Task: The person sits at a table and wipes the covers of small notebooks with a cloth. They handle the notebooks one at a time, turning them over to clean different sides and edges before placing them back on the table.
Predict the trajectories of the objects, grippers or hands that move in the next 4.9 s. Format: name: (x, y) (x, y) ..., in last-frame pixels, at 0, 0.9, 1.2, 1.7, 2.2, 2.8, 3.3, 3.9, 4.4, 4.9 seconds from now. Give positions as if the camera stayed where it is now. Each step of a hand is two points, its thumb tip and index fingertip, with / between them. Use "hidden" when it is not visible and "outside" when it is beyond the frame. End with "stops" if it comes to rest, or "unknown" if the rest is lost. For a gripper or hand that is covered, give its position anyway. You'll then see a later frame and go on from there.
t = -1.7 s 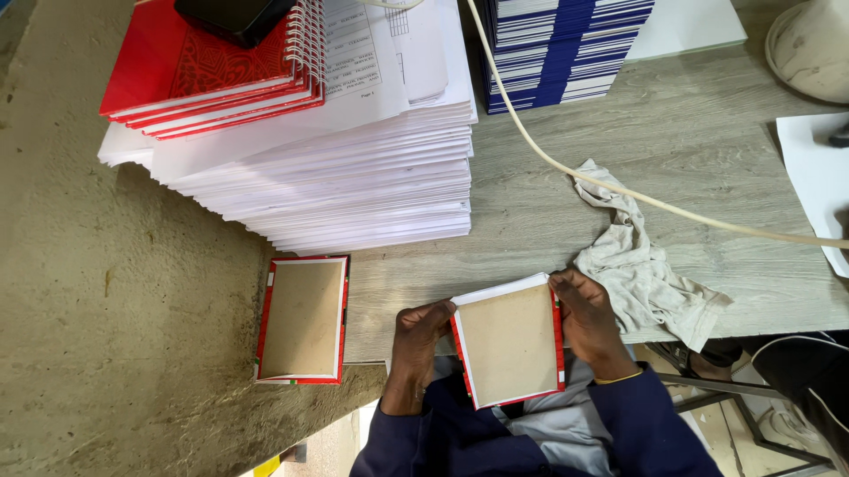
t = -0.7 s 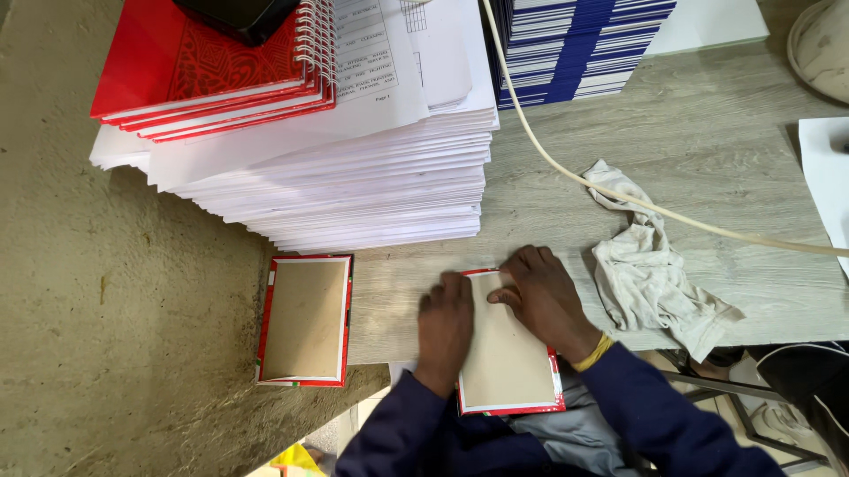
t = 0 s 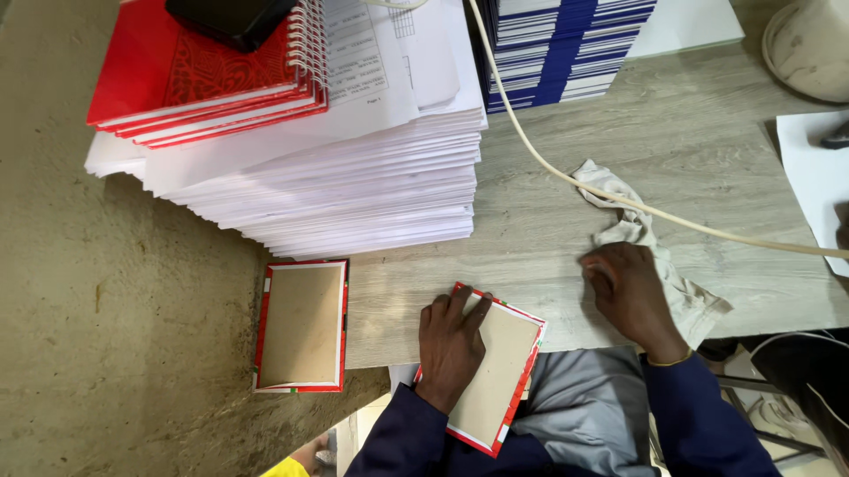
red printed notebook cover with cardboard inside: (488, 371) (485, 368) (487, 372) (480, 375) (477, 375) (379, 412) (300, 344) (288, 331) (290, 332) (296, 328)
crumpled white cloth: (647, 254) (554, 259) (557, 257) (533, 258) (602, 271) stops
left hand: (462, 322)/(487, 296) (470, 314)/(489, 300) (476, 317)/(492, 307) (474, 327)/(487, 331) (485, 364)/(493, 344) (318, 473)/(359, 435) (282, 396)/(292, 415) (280, 392)/(273, 382) (281, 396)/(277, 382) (281, 386)/(288, 394)
right hand: (589, 279)/(577, 266) (498, 310)/(509, 313) (499, 304)/(509, 309) (483, 310)/(492, 312) (536, 401)/(529, 403) (439, 404)/(427, 401) (415, 372)/(403, 347) (442, 343)/(435, 337) stops

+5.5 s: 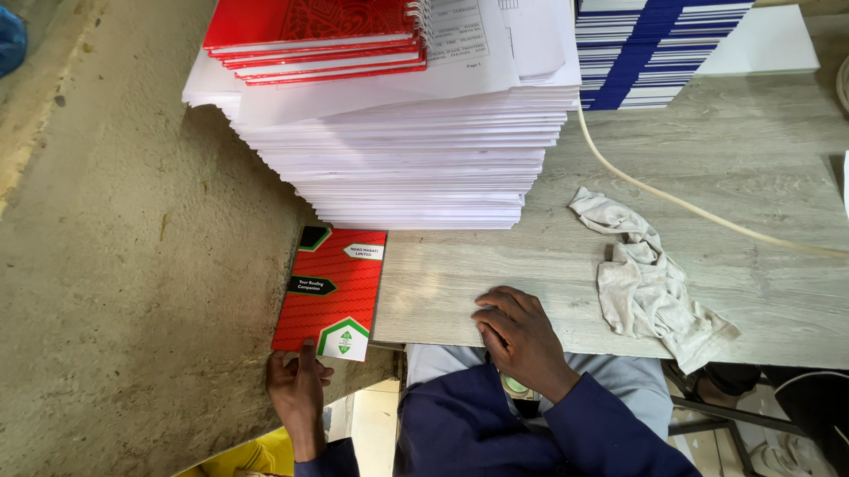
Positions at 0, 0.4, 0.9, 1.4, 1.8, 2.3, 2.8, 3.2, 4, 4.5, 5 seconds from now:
red printed notebook cover with cardboard inside: (330, 293) (331, 292) (335, 292) (332, 290) (333, 290) (335, 289) (334, 289) (342, 323) (417, 308) stops
left hand: (307, 341)/(304, 353) (291, 345)/(308, 360) (299, 345)/(293, 344) (296, 344)/(286, 342) (294, 343)/(289, 342) (292, 343)/(284, 345) (299, 346)/(302, 337) (280, 359)/(277, 358) (363, 327)/(357, 319) stops
right hand: (481, 325)/(474, 320) (483, 324)/(477, 318) (484, 323)/(478, 319) (484, 323)/(478, 319) (450, 327)/(445, 312) (378, 352)/(375, 307) (386, 355)/(375, 315) (431, 303)/(440, 255) (466, 299)/(462, 294) (468, 298)/(467, 294) (466, 295)/(463, 287)

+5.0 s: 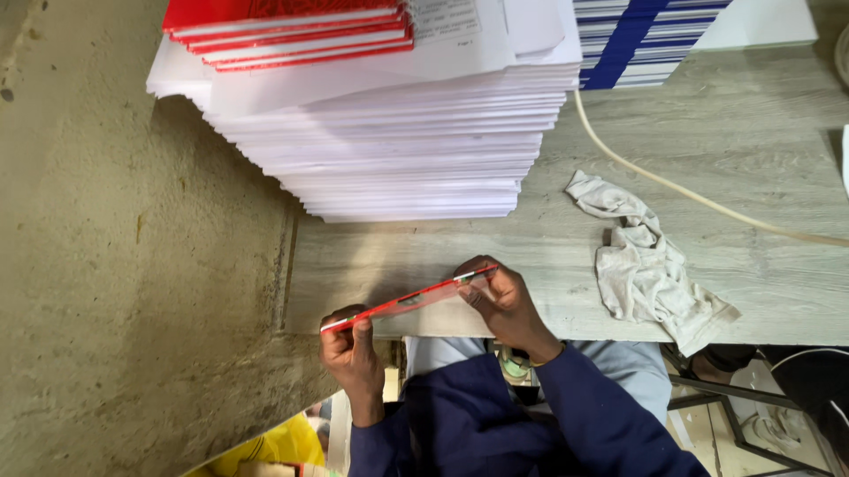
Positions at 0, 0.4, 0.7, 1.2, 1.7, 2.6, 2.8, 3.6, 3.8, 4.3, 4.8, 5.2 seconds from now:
red printed notebook cover with cardboard inside: (409, 299) (407, 295) (444, 298) (442, 296) (437, 286) (333, 307) (321, 291) stops
crumpled white cloth: (643, 268) (643, 268) (643, 268) (643, 268) (643, 268) (643, 268) (643, 268) (627, 262) (563, 257) (549, 197) stops
left hand: (361, 320)/(355, 317) (345, 335)/(348, 332) (388, 351)/(385, 316) (418, 313)/(411, 296) (412, 313)/(401, 302) (319, 361)/(324, 359) (308, 341)/(315, 337) (289, 349)/(336, 364) (322, 357)/(368, 384) (537, 374)/(544, 383) (677, 320)/(656, 269) (684, 308)/(656, 257)
right hand: (461, 288)/(458, 279) (479, 298)/(507, 305) (485, 286)/(470, 254) (480, 297)/(473, 300) (471, 292)/(481, 303) (455, 304)/(446, 302) (456, 311)/(447, 312) (614, 305)/(632, 297) (542, 295)/(551, 296) (670, 276)/(701, 247) (756, 294)/(775, 299) (748, 291)/(772, 302)

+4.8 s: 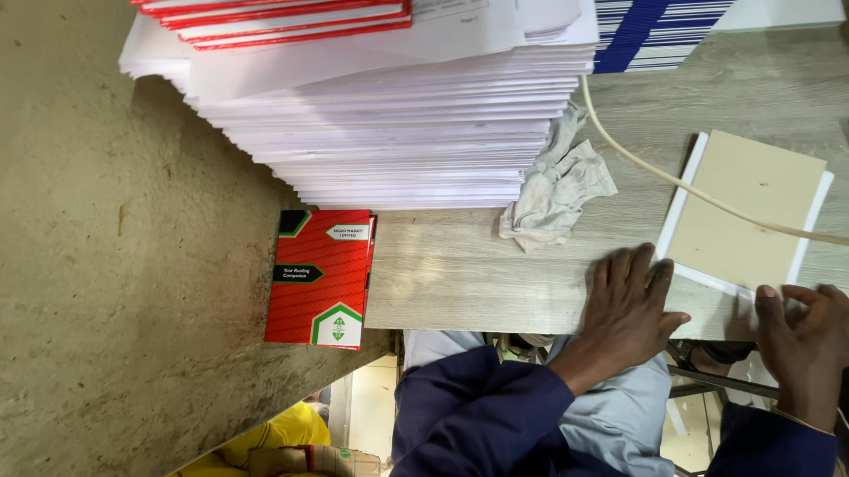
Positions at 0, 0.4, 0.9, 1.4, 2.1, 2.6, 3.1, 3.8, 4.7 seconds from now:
beige cardboard panel with white paper flaps: (744, 216) (744, 216) (764, 214) (794, 230) (539, 357) (534, 335) (545, 302) (540, 304) (540, 294)
left hand: (687, 317)/(666, 264) (695, 305)/(667, 251) (698, 304)/(664, 254) (614, 276)/(622, 267) (483, 323)/(435, 322) (464, 295)/(459, 284) (473, 257)/(468, 243) (505, 283)/(507, 264) (516, 277)/(516, 249)
right hand: (767, 290)/(786, 295) (759, 286)/(782, 297) (764, 285)/(773, 296) (815, 300)/(831, 319) (596, 301)/(599, 305) (577, 284)/(577, 277) (571, 252)/(583, 242) (519, 276)/(519, 256) (523, 272)/(537, 253)

